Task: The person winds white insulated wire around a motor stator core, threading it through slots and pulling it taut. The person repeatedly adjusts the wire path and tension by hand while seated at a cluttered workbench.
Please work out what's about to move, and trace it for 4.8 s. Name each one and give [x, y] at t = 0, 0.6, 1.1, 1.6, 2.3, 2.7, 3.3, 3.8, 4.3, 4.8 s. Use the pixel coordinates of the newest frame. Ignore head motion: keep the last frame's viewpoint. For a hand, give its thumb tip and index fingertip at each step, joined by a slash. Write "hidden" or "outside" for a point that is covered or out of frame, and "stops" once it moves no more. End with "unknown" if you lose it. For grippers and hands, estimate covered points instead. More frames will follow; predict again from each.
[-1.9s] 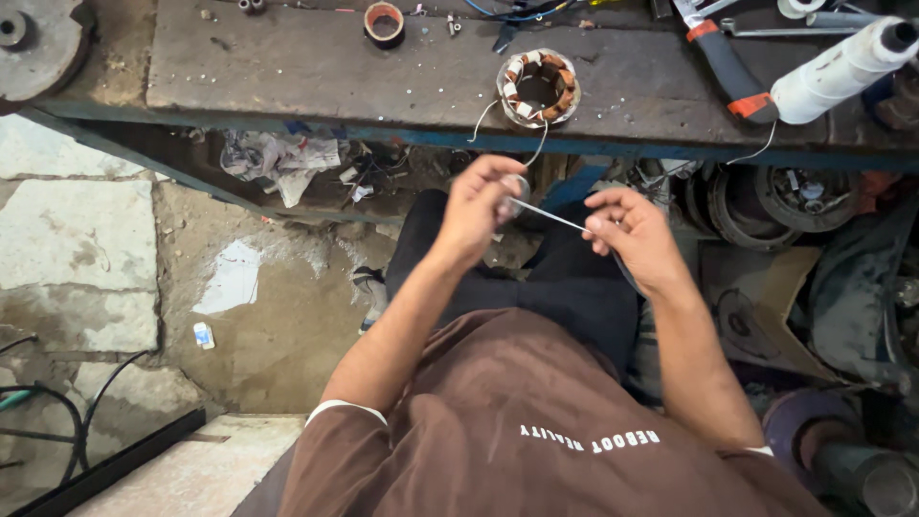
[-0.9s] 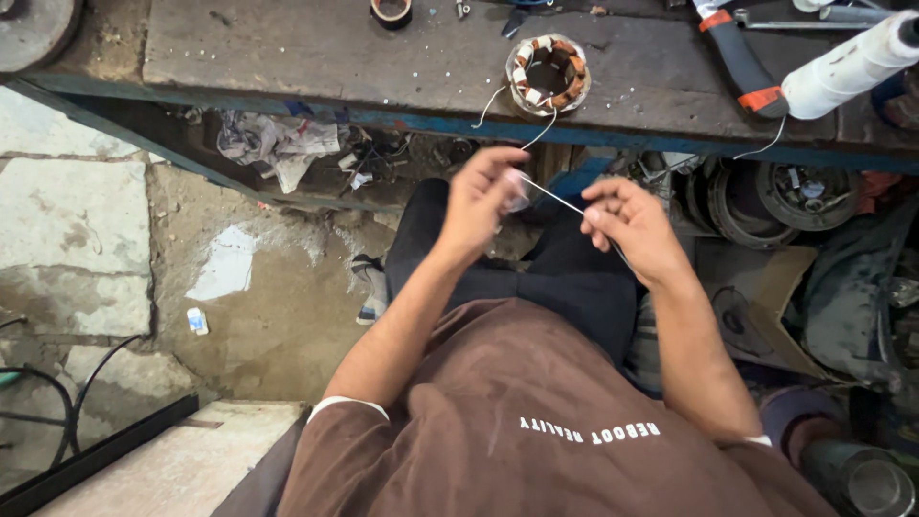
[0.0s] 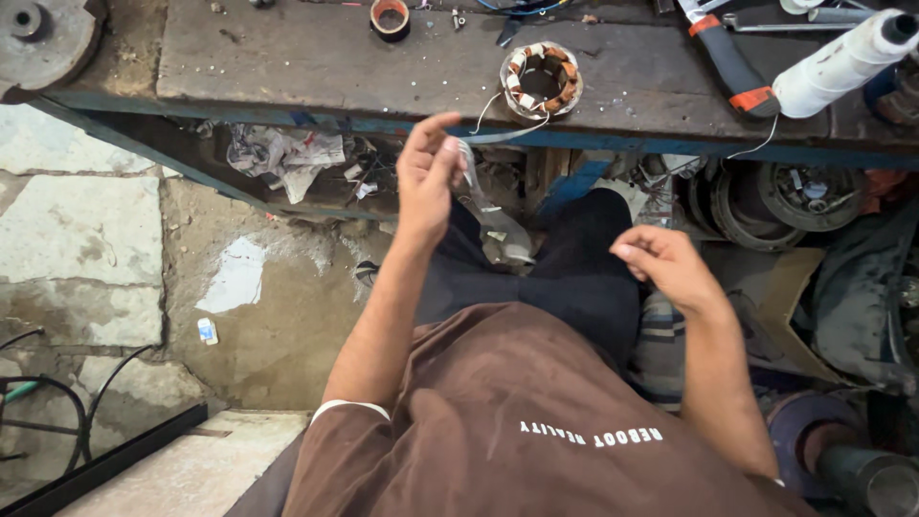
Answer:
white insulated wire: [468, 161] [526, 164] [518, 137] [485, 118] [535, 172] [514, 148] [495, 146] [493, 144] [501, 153] [499, 151]
left hand: [462, 149]/[466, 126] [522, 153]/[540, 134] [489, 74]/[495, 67] [410, 51]/[424, 63] [549, 215]/[542, 216] [501, 160]/[508, 169] [490, 170]/[484, 169] [489, 176]/[486, 175] [502, 186]/[496, 187] [495, 182]/[492, 181]
right hand: [620, 249]/[615, 248] [550, 218]/[557, 187] [531, 240]/[520, 246] [563, 236]/[556, 239] [584, 219]/[576, 212] [593, 194]/[591, 184] [597, 34]/[595, 25] [569, 46]/[562, 42] [553, 59]/[543, 53] [544, 59]/[538, 53]

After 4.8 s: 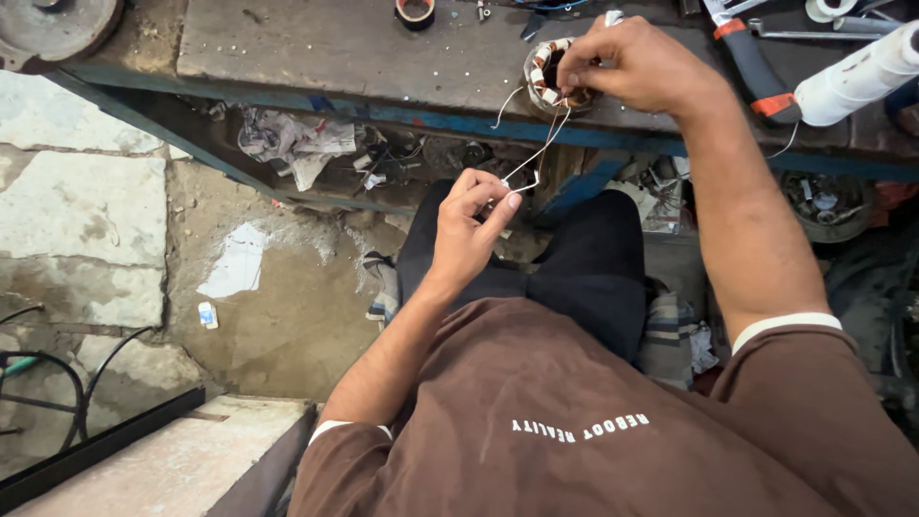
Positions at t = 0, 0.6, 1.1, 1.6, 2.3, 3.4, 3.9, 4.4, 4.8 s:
white insulated wire: [521, 167] [516, 171] [500, 163] [416, 170] [521, 172] [658, 190] [618, 179] [611, 176] [647, 236]
left hand: [517, 197]/[513, 196] [508, 190]/[503, 193] [478, 171]/[478, 177] [391, 181]/[364, 151] [528, 111]/[524, 103] outside/[655, 28] outside [570, 28]/outside [570, 67]/[577, 51]
right hand: [571, 80]/[565, 74] [566, 92]/[562, 82] [569, 117]/[568, 101] [563, 135]/[572, 102] [572, 137]/[593, 103] [779, 356]/[780, 356] [663, 235]/[663, 225] [658, 260]/[661, 284] [742, 296]/[734, 316]

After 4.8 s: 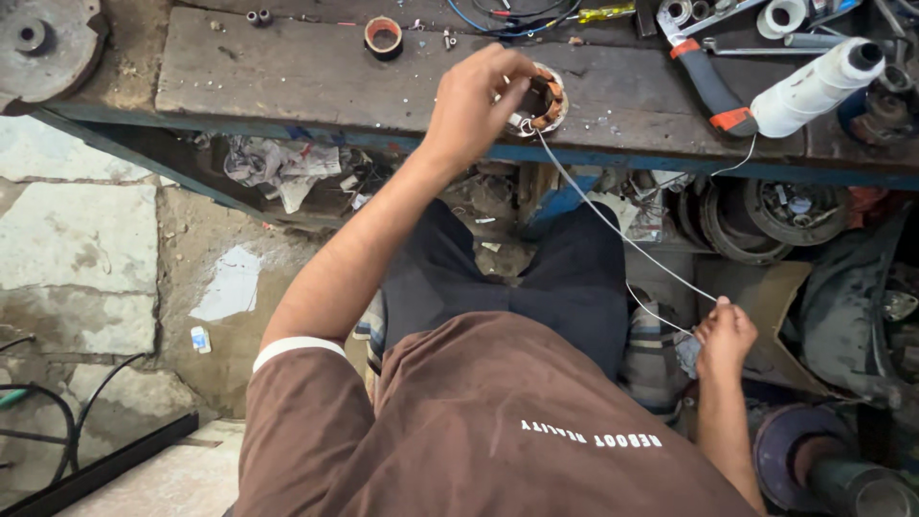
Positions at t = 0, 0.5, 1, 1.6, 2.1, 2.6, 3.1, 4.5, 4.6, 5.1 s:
white insulated wire: [626, 240] [598, 247] [588, 242] [577, 238] [537, 184] [554, 191] [546, 196] [548, 197] [548, 199] [553, 202]
left hand: [523, 86]/[528, 71] [519, 135]/[518, 119] [520, 136]/[527, 119] [525, 139]/[526, 127] [525, 141]/[525, 127] [533, 119]/[518, 120] [535, 121]/[518, 122] [536, 118]/[525, 105] stops
right hand: [722, 295]/[715, 315] [681, 295]/[678, 313] [656, 288]/[654, 307] [638, 254]/[647, 255] [533, 200]/[534, 192] [559, 209]/[554, 201] [550, 218]/[540, 215] [553, 220]/[544, 216] stops

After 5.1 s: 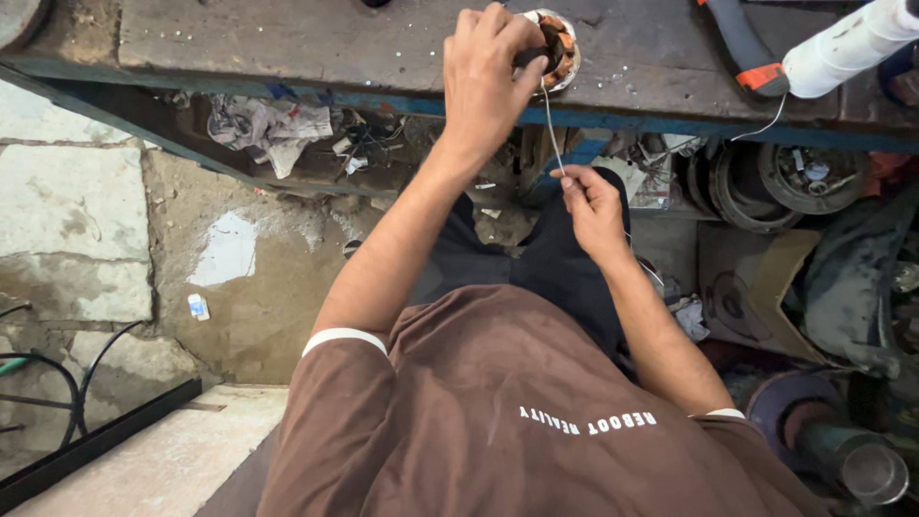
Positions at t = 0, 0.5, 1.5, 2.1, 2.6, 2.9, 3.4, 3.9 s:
white insulated wire: [559, 159] [564, 164] [562, 145] [565, 138] [563, 135] [562, 118] [551, 182] [568, 211]
left hand: [540, 63]/[533, 44] [530, 80]/[529, 65] [536, 90]/[539, 61] [537, 67]/[534, 57] [537, 73]/[534, 61] [533, 72]/[531, 56] [580, 264]/[585, 238] [590, 229]/[594, 187]
right hand: [564, 180]/[555, 174] [574, 184]/[578, 198] [602, 133]/[607, 164] [603, 132]/[598, 159] [594, 117]/[592, 144] [586, 132]/[580, 144] [610, 258]/[600, 260] [629, 216]/[624, 218]

